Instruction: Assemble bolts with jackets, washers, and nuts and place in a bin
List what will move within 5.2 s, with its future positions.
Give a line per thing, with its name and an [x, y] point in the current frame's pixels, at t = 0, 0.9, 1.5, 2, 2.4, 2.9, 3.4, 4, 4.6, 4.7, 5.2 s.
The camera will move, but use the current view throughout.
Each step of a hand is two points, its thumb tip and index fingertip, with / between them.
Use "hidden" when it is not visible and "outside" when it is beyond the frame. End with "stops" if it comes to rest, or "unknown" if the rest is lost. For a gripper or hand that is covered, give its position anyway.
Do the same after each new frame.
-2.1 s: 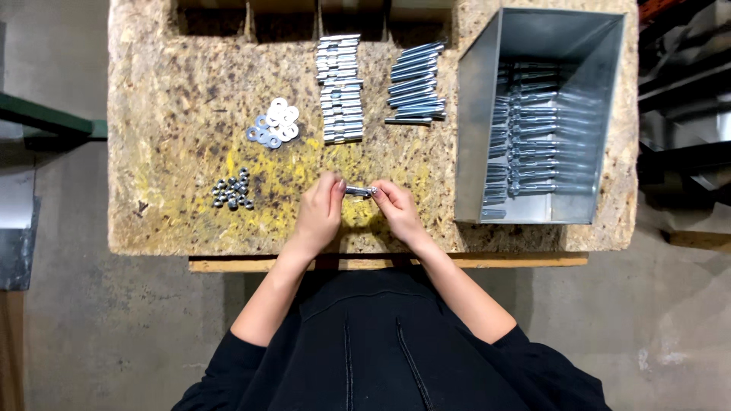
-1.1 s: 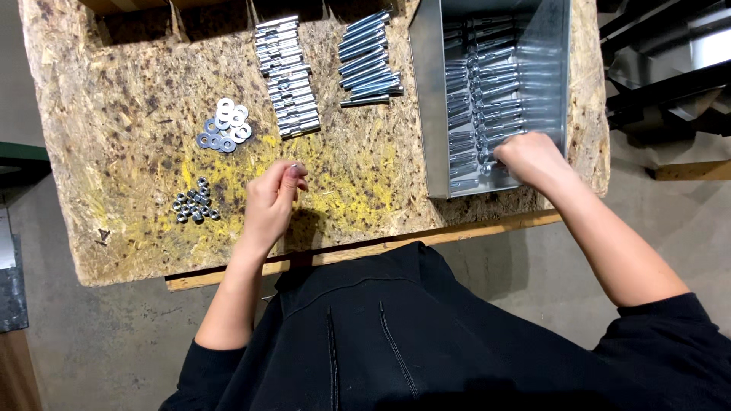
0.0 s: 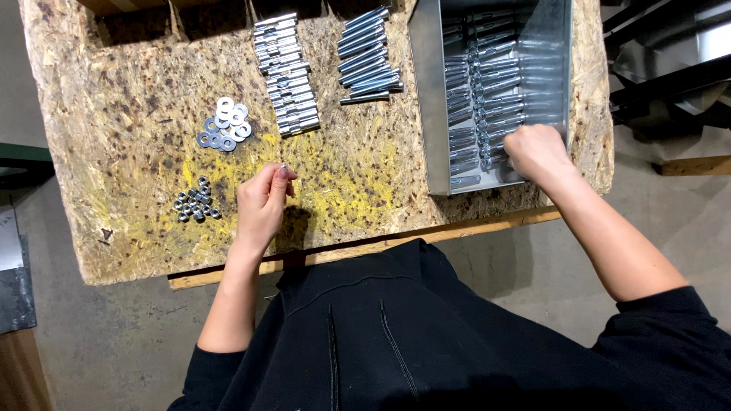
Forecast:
steel bolt: [364, 98] [358, 104] [358, 123] [336, 142] [332, 149] [327, 142] [312, 148] [293, 163] [286, 176] stops
steel bolt: [378, 90] [378, 90] [372, 114] [377, 120] stops
silver bolt jacket: [300, 129] [300, 135] [295, 151] [296, 155] [292, 156] [299, 148] [311, 148] [290, 163] [282, 176] stops
flat steel washer: hidden hidden hidden hidden hidden hidden [216, 141] [259, 159] [267, 174] stops
left hand: [282, 167]/[294, 179] [292, 152]/[279, 144] [285, 165]/[277, 160] [287, 167]/[279, 163] [283, 166]/[277, 160] [291, 157]/[288, 150] [228, 145]/[207, 134] [255, 166]/[255, 161] [217, 179]/[217, 170] [210, 185]/[187, 171] [249, 173]/[247, 167]
right hand: [516, 159]/[521, 152] [366, 128]/[358, 105] [364, 127]/[366, 123] [342, 141]/[340, 140] [339, 150]/[335, 145] [335, 138]/[327, 136] [320, 151]/[311, 150] [301, 166]/[295, 161] [292, 177]/[287, 172] stops

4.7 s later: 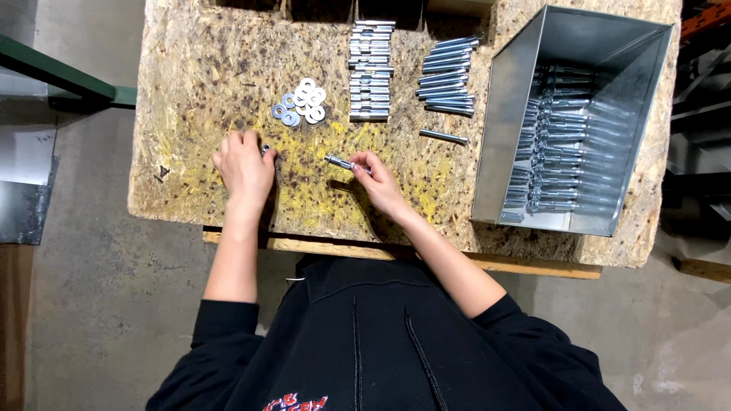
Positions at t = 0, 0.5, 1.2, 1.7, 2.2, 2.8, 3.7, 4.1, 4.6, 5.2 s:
steel bolt: [348, 164] [352, 162] [358, 163] [363, 161] [362, 161] [366, 162] [375, 164] [383, 166] [408, 175] [554, 149]
silver bolt jacket: [345, 163] [348, 161] [352, 161] [359, 159] [357, 159] [361, 161] [370, 162] [377, 164] [405, 173] [551, 149]
flat steel washer: [332, 159] [336, 156] [340, 155] [343, 154] [343, 155] [348, 157] [355, 158] [361, 159] [432, 154] [539, 148]
small hex nut: hidden [323, 149] [334, 159] [341, 152] [339, 153] [345, 155] [352, 156] [357, 157] [429, 153] [535, 147]
left hand: [275, 153]/[260, 135] [322, 152]/[321, 146] [331, 153]/[334, 166] [341, 155]/[343, 147] [336, 148]/[335, 146] [347, 160]/[349, 150] [355, 161]/[355, 151] [360, 153]/[361, 156] [393, 162]/[389, 169] [370, 150]/[378, 146]
right hand: [354, 166]/[350, 160] [357, 166]/[354, 158] [362, 169]/[361, 163] [368, 164]/[364, 159] [370, 162]/[365, 159] [373, 164]/[369, 162] [380, 167]/[375, 162] [384, 166]/[381, 161] [421, 176]/[419, 177] [542, 158]/[543, 145]

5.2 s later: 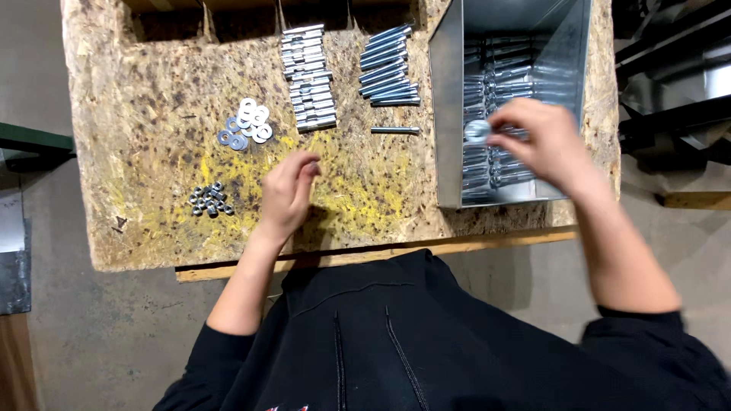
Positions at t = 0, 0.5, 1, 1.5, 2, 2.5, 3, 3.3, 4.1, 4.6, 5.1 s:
steel bolt: [491, 131] [512, 178] hidden hidden hidden hidden hidden hidden hidden hidden hidden
steel bolt: [395, 130] [395, 130] [395, 130] [395, 130] [395, 130] [395, 130] [395, 130] [395, 130] [385, 136] [362, 148] [344, 176]
silver bolt jacket: [316, 126] [316, 126] [316, 126] [316, 126] [316, 126] [316, 126] [316, 126] [316, 126] [322, 130] [331, 148] [329, 173]
left hand: [313, 166]/[322, 160] [317, 164]/[324, 168] [310, 158]/[319, 165] [294, 158]/[304, 165] [292, 161]/[301, 170] [292, 162]/[300, 171] [300, 160]/[306, 162] [307, 153]/[304, 138] [312, 141]/[302, 132] [321, 157]/[315, 150] [319, 177]/[316, 168]
right hand: [482, 142]/[480, 129] [514, 187]/[510, 184] [516, 193]/[516, 188] [526, 176]/[529, 171] [496, 193]/[509, 184] [495, 196]/[509, 186] [419, 164]/[423, 165] [360, 161]/[360, 136] [378, 135]/[378, 132] [366, 153]/[358, 134] [335, 189]/[330, 163]

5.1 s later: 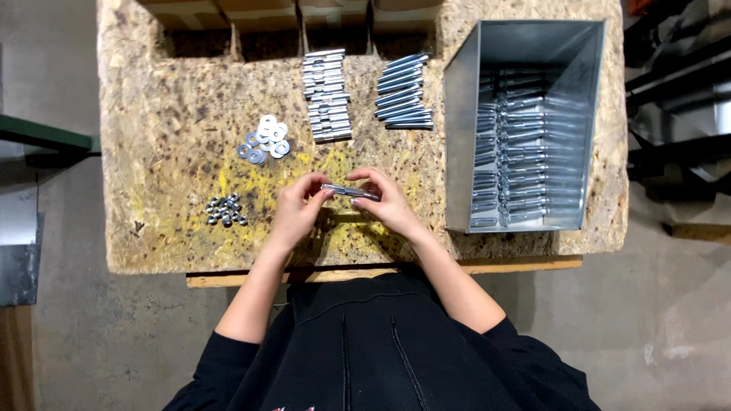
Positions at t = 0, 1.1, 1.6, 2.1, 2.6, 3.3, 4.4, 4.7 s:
steel bolt: [359, 194] [347, 183] [347, 181] [344, 186] [342, 192] [341, 194] [336, 204] [337, 203]
silver bolt jacket: [344, 191] [346, 181] [346, 179] [343, 184] [341, 190] [340, 191] [331, 201] [332, 201]
flat steel washer: hidden [269, 130] [304, 156] [330, 178] [328, 184] [327, 186] [317, 197] [318, 198]
small hex nut: hidden hidden hidden hidden hidden [232, 192] [310, 198] [312, 199]
left hand: [335, 194]/[332, 186] [280, 142]/[273, 132] [303, 160]/[301, 158] [291, 185]/[295, 173] [242, 207]/[235, 201] [247, 195]/[234, 193] [309, 199]/[313, 185] [313, 204]/[312, 189]
right hand: [349, 206]/[346, 182] [351, 187]/[350, 179] [349, 186]/[349, 179] [348, 189]/[347, 182] [346, 194]/[344, 187] [345, 196]/[343, 190] [341, 206]/[338, 203] [343, 206]/[340, 202]

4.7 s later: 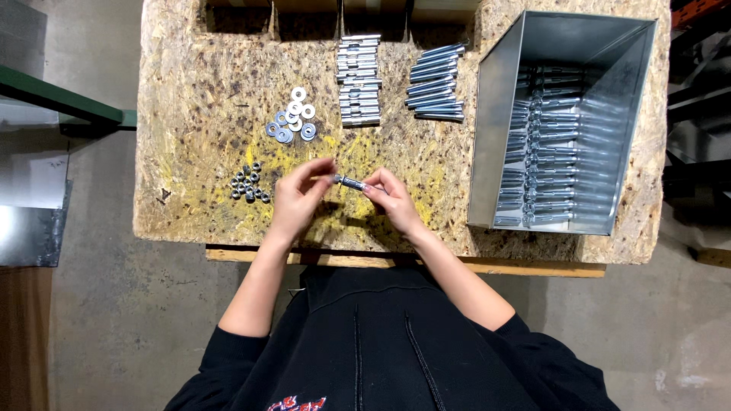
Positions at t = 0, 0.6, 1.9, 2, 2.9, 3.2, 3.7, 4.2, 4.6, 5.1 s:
steel bolt: [361, 185] [362, 185] [356, 215] [353, 218] [373, 243] [442, 218] [576, 80] [507, 98] [506, 98] hidden
silver bolt jacket: [355, 184] [357, 184] [349, 212] [346, 215] [364, 237] [436, 216] [574, 78] hidden hidden hidden
flat steel washer: [342, 179] [344, 181] hidden hidden hidden hidden [568, 70] hidden hidden hidden
small hex nut: [337, 178] [339, 180] [336, 206] hidden hidden hidden [565, 69] hidden hidden hidden
left hand: [337, 183]/[338, 168] [339, 187]/[340, 172] [338, 203]/[333, 215] [333, 204]/[326, 220] [351, 225]/[342, 234] [422, 202]/[411, 214] [458, 169]/[468, 166] [449, 170]/[454, 173] [442, 172]/[445, 177] [439, 174]/[442, 178]
right hand: [365, 189]/[363, 185] [367, 187]/[365, 184] [355, 217]/[356, 210] [352, 220]/[353, 215] [370, 240]/[369, 233] [441, 225]/[440, 210] [572, 86]/[573, 80] [516, 101]/[508, 93] [523, 96]/[507, 90] [530, 94]/[514, 89]

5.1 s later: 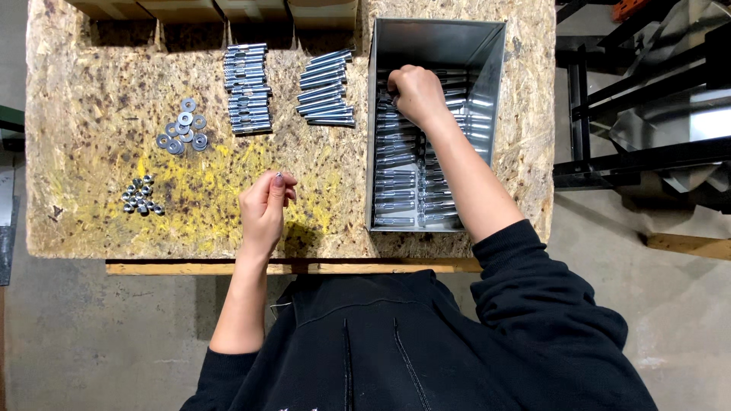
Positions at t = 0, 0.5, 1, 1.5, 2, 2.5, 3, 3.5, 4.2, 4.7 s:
steel bolt: [330, 122] [330, 122] [330, 122] [330, 122] [317, 139] [253, 161] [243, 145] [235, 156] [237, 156] [222, 152]
silver bolt jacket: [252, 131] [252, 131] [252, 131] [252, 131] [248, 136] [209, 153] [200, 153] [192, 153] [230, 154] [213, 149]
flat steel washer: hidden hidden hidden hidden hidden hidden hidden hidden [172, 114] [173, 142]
left hand: [282, 179]/[295, 183] [272, 171]/[287, 178] [218, 155]/[220, 158] [234, 143]/[230, 129] [235, 145]/[228, 137] [191, 158]/[186, 150] [184, 161]/[180, 153] [175, 155]/[171, 147] [187, 120]/[169, 112] [171, 149]/[168, 144]
right hand: [409, 94]/[393, 91] [425, 82]/[414, 77] [360, 107]/[353, 96] [329, 140]/[333, 120] [317, 148]/[321, 145] [255, 167]/[247, 155] [248, 151]/[238, 141] [230, 154]/[223, 145] [231, 160]/[230, 152] [214, 155]/[212, 147]

